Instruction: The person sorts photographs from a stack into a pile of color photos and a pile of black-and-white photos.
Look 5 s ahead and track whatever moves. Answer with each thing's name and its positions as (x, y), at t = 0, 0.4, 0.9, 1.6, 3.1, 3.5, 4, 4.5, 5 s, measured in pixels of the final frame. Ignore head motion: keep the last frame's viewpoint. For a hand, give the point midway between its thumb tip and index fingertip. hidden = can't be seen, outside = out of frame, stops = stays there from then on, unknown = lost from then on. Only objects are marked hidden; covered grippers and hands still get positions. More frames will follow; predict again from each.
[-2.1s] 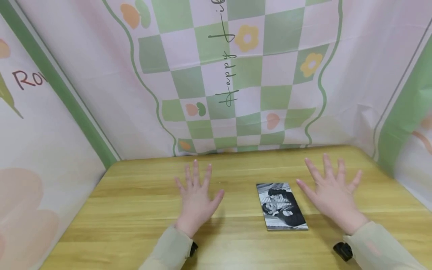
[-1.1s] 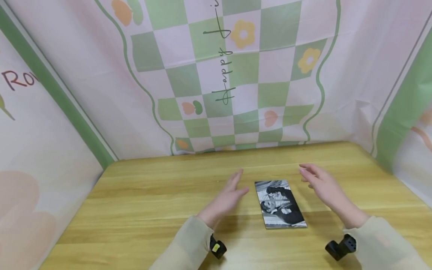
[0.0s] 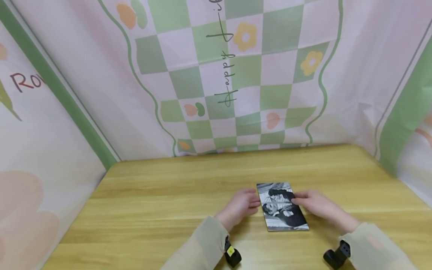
black-and-white photo of a couple by window blinds: (281, 205) (281, 205) (281, 204) (282, 199) (252, 195) (233, 192) (221, 193) stops
left hand: (266, 194) (266, 193) (267, 193) (269, 192) (244, 192) (226, 189) (215, 190) (214, 194) (214, 195)
right hand: (301, 197) (301, 197) (301, 197) (304, 191) (275, 189) (257, 186) (244, 187) stops

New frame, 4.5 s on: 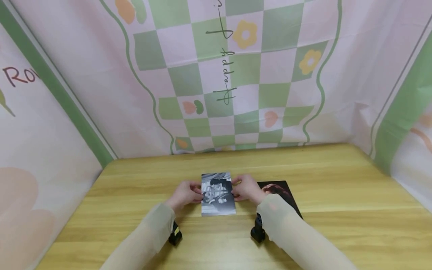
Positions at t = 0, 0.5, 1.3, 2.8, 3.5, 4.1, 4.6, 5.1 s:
left hand: (212, 192) (212, 193) (222, 187) (266, 196) (268, 199) stops
right hand: (241, 189) (241, 188) (244, 177) (299, 188) (303, 193) stops

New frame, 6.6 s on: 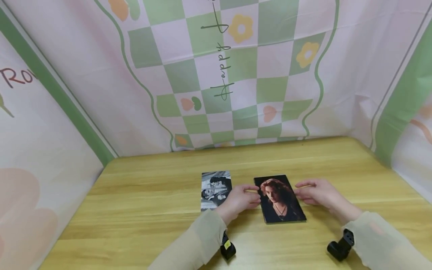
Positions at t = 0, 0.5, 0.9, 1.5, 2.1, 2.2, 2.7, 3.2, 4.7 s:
color portrait photo of a red-haired woman: (279, 197) (279, 194) (271, 193) (242, 191) (207, 189) (201, 189) (177, 191) (170, 195) (170, 196)
left hand: (269, 193) (268, 190) (262, 189) (235, 187) (200, 187) (195, 187) (173, 189) (166, 193) (165, 195)
right hand: (306, 188) (305, 184) (295, 184) (268, 183) (233, 179) (226, 179) (203, 183) (197, 187) (199, 180)

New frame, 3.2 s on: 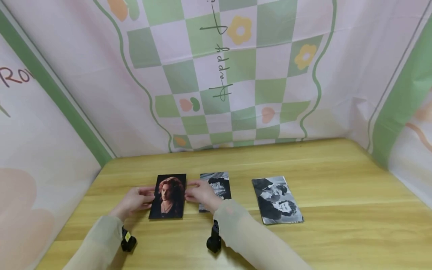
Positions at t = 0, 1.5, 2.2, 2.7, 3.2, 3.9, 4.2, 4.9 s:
left hand: (163, 194) (162, 196) (170, 187) (194, 183) (225, 184) (255, 191) (260, 194) (265, 194)
right hand: (195, 188) (197, 181) (203, 177) (224, 172) (260, 167) (296, 173) (299, 177) (300, 181)

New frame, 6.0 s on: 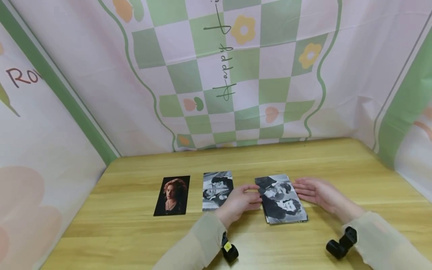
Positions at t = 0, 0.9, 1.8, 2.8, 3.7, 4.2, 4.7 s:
black-and-white photo of two people, one in a hat: (279, 198) (260, 197) (220, 190) stops
left hand: (269, 192) (251, 194) (214, 186) (214, 189) (214, 189) (213, 184) (222, 180)
right hand: (305, 182) (286, 186) (244, 178) (241, 181) (240, 181) (240, 176) (245, 168)

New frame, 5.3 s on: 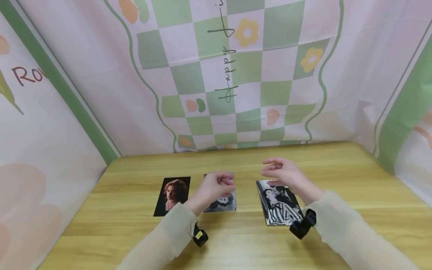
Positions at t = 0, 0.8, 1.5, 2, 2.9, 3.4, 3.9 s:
left hand: (245, 182) (264, 194) (272, 200) (272, 199) (273, 198) (272, 196) (268, 193)
right hand: (271, 167) (297, 183) (304, 191) (304, 193) (306, 191) (306, 189) (304, 188)

